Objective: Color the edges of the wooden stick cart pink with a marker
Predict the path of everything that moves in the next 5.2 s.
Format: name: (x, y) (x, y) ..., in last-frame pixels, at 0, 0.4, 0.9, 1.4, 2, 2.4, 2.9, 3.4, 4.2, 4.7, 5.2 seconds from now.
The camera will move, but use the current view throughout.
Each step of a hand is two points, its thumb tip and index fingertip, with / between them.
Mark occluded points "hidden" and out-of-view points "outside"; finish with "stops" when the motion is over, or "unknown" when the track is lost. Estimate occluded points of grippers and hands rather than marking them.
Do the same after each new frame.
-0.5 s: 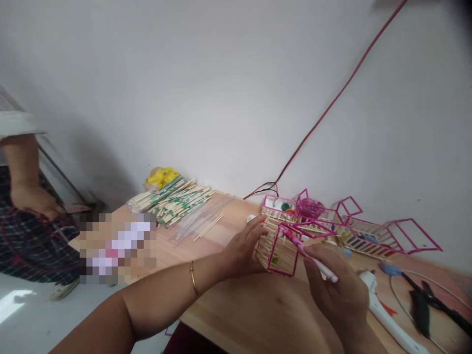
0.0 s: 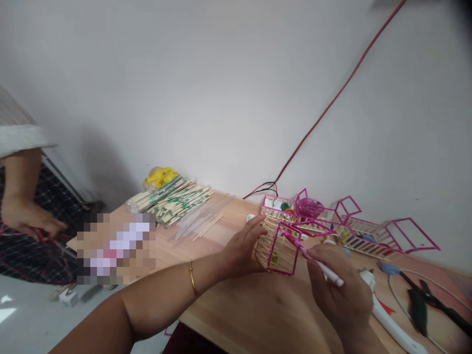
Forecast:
wooden stick cart with pink edges: (280, 248) (280, 248) (279, 246) (279, 246) (278, 246) (278, 248) (277, 246) (276, 246) (274, 244) (274, 240) (275, 240)
pink and white marker: (316, 261) (318, 260) (321, 263) (322, 263) (311, 264) (304, 259) (303, 263) (297, 268) (295, 277) (294, 274) (291, 276)
left hand: (278, 273)/(269, 231) (278, 272)/(270, 232) (276, 268)/(267, 232) (275, 269)/(268, 232) (277, 273)/(267, 231) (276, 274)/(268, 232) (273, 274)/(265, 231) (272, 279)/(265, 230) (271, 285)/(262, 226) (275, 280)/(265, 217) (276, 280)/(265, 218)
right hand: (307, 259)/(303, 254) (309, 260)/(306, 256) (312, 263)/(311, 258) (312, 263)/(310, 260) (307, 263)/(303, 259) (298, 262)/(295, 259) (297, 265)/(294, 262) (292, 265)/(289, 271) (291, 271)/(285, 277) stops

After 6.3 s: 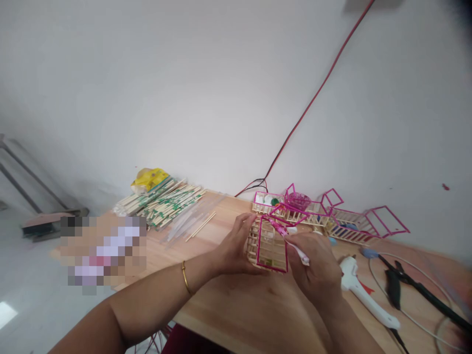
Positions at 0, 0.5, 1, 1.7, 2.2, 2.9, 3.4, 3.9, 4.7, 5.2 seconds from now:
wooden stick cart with pink edges: (269, 242) (265, 234) (266, 235) (267, 242) (262, 230) (258, 224) (256, 221) (254, 218) stops
pink and white marker: (291, 242) (299, 238) (300, 238) (289, 244) (310, 240) (304, 253) (286, 258) (285, 254) (287, 254) (289, 252)
left hand: (266, 278)/(257, 215) (263, 269)/(252, 208) (264, 272)/(254, 209) (266, 282)/(258, 212) (261, 263)/(260, 214) (258, 254)/(253, 209) (259, 248)/(248, 208) (258, 243)/(245, 206) (258, 241)/(242, 206) (256, 242)/(241, 204)
right hand: (290, 246)/(285, 240) (297, 241)/(293, 235) (295, 240)/(293, 233) (287, 246)/(283, 238) (313, 237)/(313, 238) (303, 248)/(302, 250) (285, 261)/(279, 257) (282, 255)/(279, 254) (284, 255)/(280, 254) (287, 253)/(285, 251)

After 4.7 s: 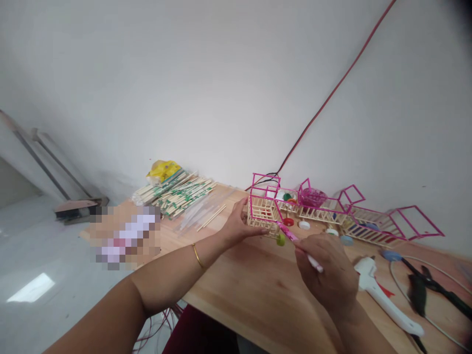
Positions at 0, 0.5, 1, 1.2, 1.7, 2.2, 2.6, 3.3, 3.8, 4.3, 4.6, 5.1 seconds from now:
wooden stick cart with pink edges: (263, 209) (264, 210) (268, 212) (269, 215) (275, 225) (280, 236) (282, 239) (279, 233) (276, 227) (275, 221) stops
pink and white marker: (300, 247) (303, 245) (311, 241) (313, 239) (316, 234) (309, 238) (309, 237) (299, 245) (296, 252) (294, 256) stops
left hand: (269, 233)/(253, 198) (267, 234)/(253, 197) (268, 239)/(258, 198) (267, 243)/(259, 198) (270, 259)/(268, 203) (274, 270)/(275, 209) (275, 273)/(277, 212) (275, 270)/(273, 207) (275, 266)/(270, 204) (273, 257)/(265, 200) (274, 256)/(265, 201) (274, 253)/(263, 199)
right hand: (297, 248)/(293, 246) (300, 246)/(298, 244) (310, 240)/(306, 239) (312, 237)/(307, 236) (315, 233)/(312, 229) (307, 240)/(303, 234) (305, 240)/(301, 233) (300, 247)/(294, 242) (296, 253)/(290, 248) (294, 258)/(289, 255) stops

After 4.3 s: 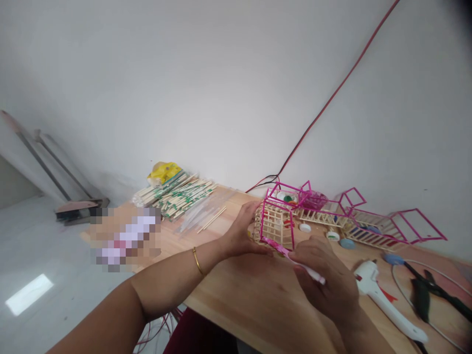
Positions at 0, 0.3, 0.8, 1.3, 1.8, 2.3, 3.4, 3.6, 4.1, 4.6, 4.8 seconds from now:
wooden stick cart with pink edges: (275, 224) (275, 224) (275, 222) (271, 219) (268, 213) (272, 219) (280, 238) (281, 239) stops
pink and white marker: (295, 261) (296, 263) (295, 263) (304, 262) (313, 259) (327, 251) (315, 234) (319, 237) (311, 233) stops
left hand: (274, 261)/(265, 203) (275, 260)/(266, 204) (274, 257)/(263, 202) (273, 254)/(259, 198) (269, 248)/(253, 195) (268, 252)/(259, 197) (270, 277)/(272, 211) (272, 278)/(274, 211) (273, 278)/(275, 213) stops
right hand: (295, 262)/(290, 259) (295, 262)/(289, 259) (294, 264)/(289, 261) (301, 263)/(298, 261) (309, 256)/(306, 257) (328, 248)/(322, 249) (316, 238)/(311, 232) (317, 238)/(312, 232) (314, 238)/(310, 231) (310, 239)/(306, 232) (308, 240)/(304, 232)

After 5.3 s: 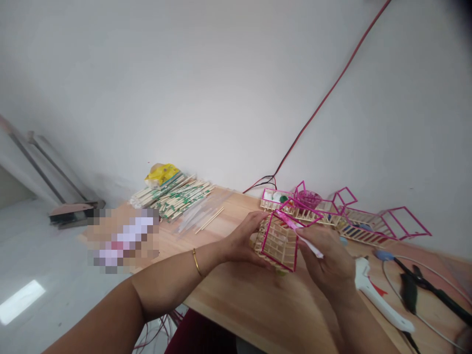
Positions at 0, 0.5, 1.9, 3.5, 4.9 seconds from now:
wooden stick cart with pink edges: (278, 241) (278, 240) (275, 232) (268, 227) (274, 237)
pink and white marker: (300, 234) (294, 236) (291, 257) hidden (295, 236)
left hand: (272, 278)/(274, 215) (270, 278)/(272, 215) (273, 265)/(268, 209) (269, 265)/(264, 207) (271, 272)/(272, 211)
right hand: (300, 241)/(295, 232) (294, 240)/(290, 232) (289, 256)/(284, 253) unknown

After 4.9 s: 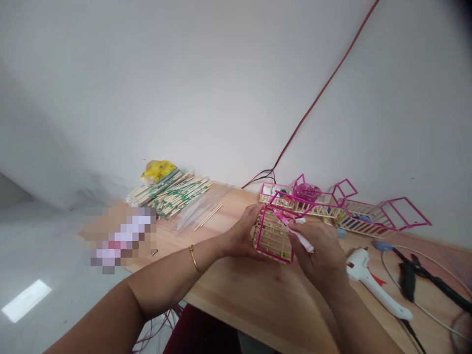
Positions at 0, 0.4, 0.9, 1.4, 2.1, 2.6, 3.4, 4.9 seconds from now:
wooden stick cart with pink edges: (274, 232) (271, 223) (267, 217) (260, 206) (259, 207) (260, 208) (264, 214) (270, 227)
pink and white marker: (294, 231) (307, 229) (306, 233) (307, 242) (304, 244) (299, 245) (275, 250) (284, 235)
left hand: (270, 267)/(271, 206) (270, 261)/(267, 201) (267, 252)/(259, 196) (264, 237)/(249, 190) (264, 236)/(250, 191) (265, 238)/(249, 192) (269, 243)/(258, 196) (271, 262)/(263, 200)
right hand: (293, 234)/(289, 227) (301, 230)/(299, 225) (302, 232)/(299, 229) (302, 236)/(300, 239) (299, 240)/(297, 242) (293, 242)/(291, 244) (274, 251)/(269, 249) (284, 240)/(279, 229)

